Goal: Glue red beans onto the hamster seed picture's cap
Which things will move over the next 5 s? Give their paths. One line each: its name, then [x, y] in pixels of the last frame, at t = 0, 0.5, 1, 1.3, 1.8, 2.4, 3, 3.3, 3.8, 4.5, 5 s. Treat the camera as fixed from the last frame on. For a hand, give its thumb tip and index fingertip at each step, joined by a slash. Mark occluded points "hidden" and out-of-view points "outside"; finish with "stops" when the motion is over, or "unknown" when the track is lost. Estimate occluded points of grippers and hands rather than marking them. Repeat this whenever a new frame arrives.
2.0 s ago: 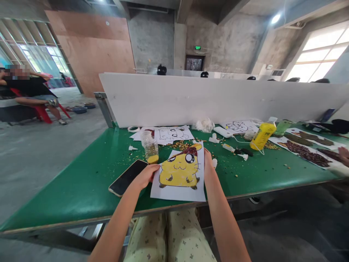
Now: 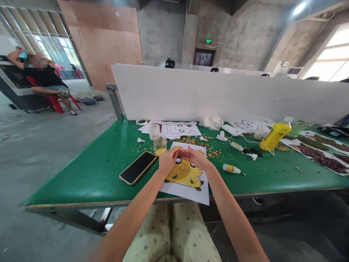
left hand: [177, 152]/[179, 151] [177, 153]/[177, 153] [176, 151]/[177, 150] [176, 151]/[176, 150] [172, 148]/[173, 152] [175, 152]/[175, 154] [175, 152]/[175, 154] [173, 149]/[175, 150] [180, 152]/[181, 154] [178, 155]/[178, 158] [176, 153]/[176, 155]
right hand: [187, 145]/[179, 150] [189, 145]/[178, 152] [190, 144]/[179, 150] [191, 144]/[180, 150] [194, 143]/[191, 145] [207, 137]/[205, 138] [189, 155]/[190, 150] [190, 153]/[190, 149] [197, 145]/[180, 152] [186, 152]/[174, 155] [192, 147]/[178, 153]

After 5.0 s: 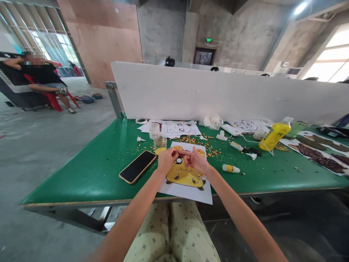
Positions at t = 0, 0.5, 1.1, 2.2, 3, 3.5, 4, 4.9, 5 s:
small white glue bottle with yellow label: [231, 169] [231, 169] [223, 161] hidden [218, 155] [208, 149] [214, 153] [226, 160] [221, 160]
right hand: [192, 146]/[178, 153] [218, 157]/[214, 152] [227, 155]/[220, 159] [280, 158]/[235, 166] [214, 155]/[216, 152] [206, 141]/[199, 148] [212, 139]/[200, 150] [229, 142]/[209, 153] [223, 150]/[216, 153]

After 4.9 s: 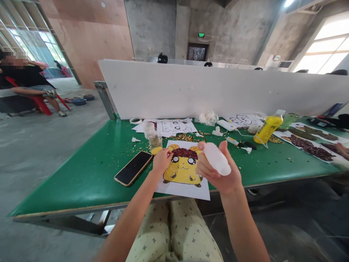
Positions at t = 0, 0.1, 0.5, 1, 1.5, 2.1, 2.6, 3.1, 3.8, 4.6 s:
hamster seed picture on white paper: [183, 168] [183, 168] [183, 168] [183, 168] [183, 168] [183, 168] [183, 168] [183, 168] [188, 174] [187, 172]
small white glue bottle with yellow label: [216, 159] [214, 157] [211, 160] [207, 154] [215, 146] [211, 138] stops
left hand: [172, 153]/[172, 156] [172, 153]/[171, 156] [172, 154]/[171, 156] [171, 155]/[171, 156] [171, 157]/[171, 158] [174, 156]/[172, 154] [174, 154]/[175, 157] [172, 153]/[173, 156] [174, 155]/[176, 156] [180, 146]/[179, 148]
right hand: [221, 139]/[202, 151] [217, 147]/[210, 150] [207, 162]/[210, 162] [206, 155]/[212, 158] [216, 149]/[216, 146] [190, 151]/[189, 146] [184, 158]/[181, 149] [185, 158]/[182, 150] [192, 151]/[188, 152] [183, 149]/[180, 149]

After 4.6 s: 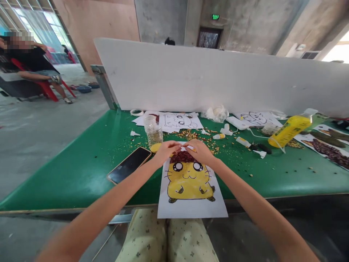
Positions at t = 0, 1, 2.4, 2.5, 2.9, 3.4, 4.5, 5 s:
right hand: [186, 149]/[183, 148] [180, 151]/[179, 148] [186, 147]/[186, 150] [186, 147]/[185, 150] [183, 150]/[181, 150] [185, 150]/[186, 154] [186, 149]/[186, 151] [201, 134]/[203, 140]

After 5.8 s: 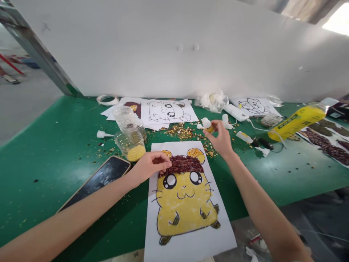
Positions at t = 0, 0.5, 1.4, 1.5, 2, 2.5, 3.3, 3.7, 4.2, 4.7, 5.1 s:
small white glue bottle with yellow label: [208, 125] [188, 153] [200, 126] stops
small white glue bottle with yellow label: [227, 126] [227, 126] [224, 125] [225, 125] [222, 125] [192, 146] [201, 143] [206, 136] [211, 128] [206, 126] [204, 130]
right hand: [205, 131]/[209, 125] [185, 157]/[182, 143] [222, 130]/[224, 123] [224, 130]/[226, 123] [220, 127]/[222, 124] [192, 149]/[186, 141] [198, 147]/[196, 139] [202, 143]/[210, 137] [212, 133]/[220, 132] [211, 124]/[202, 124] [209, 127]/[201, 128]

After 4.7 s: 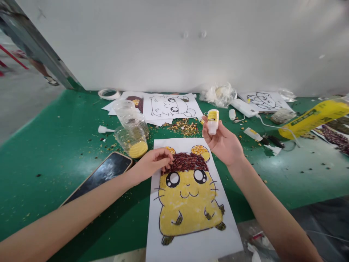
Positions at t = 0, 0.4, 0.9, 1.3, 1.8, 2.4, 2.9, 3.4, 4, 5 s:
small white glue bottle with yellow label: [213, 122] [210, 125] [222, 133] [210, 138] [207, 140] [198, 139] [213, 131] [227, 125] stops
small white glue bottle with yellow label: [232, 114] [232, 114] [232, 114] [232, 114] [232, 114] [232, 114] [232, 114] [229, 113] [197, 138] [196, 132]
right hand: [219, 119]/[209, 119] [216, 122]/[207, 124] [228, 132]/[204, 129] [212, 145]/[202, 136] [198, 141]/[200, 136] [202, 135]/[192, 136] [209, 130]/[213, 131] [227, 116]/[225, 116] [201, 142]/[197, 122] [210, 139]/[207, 126]

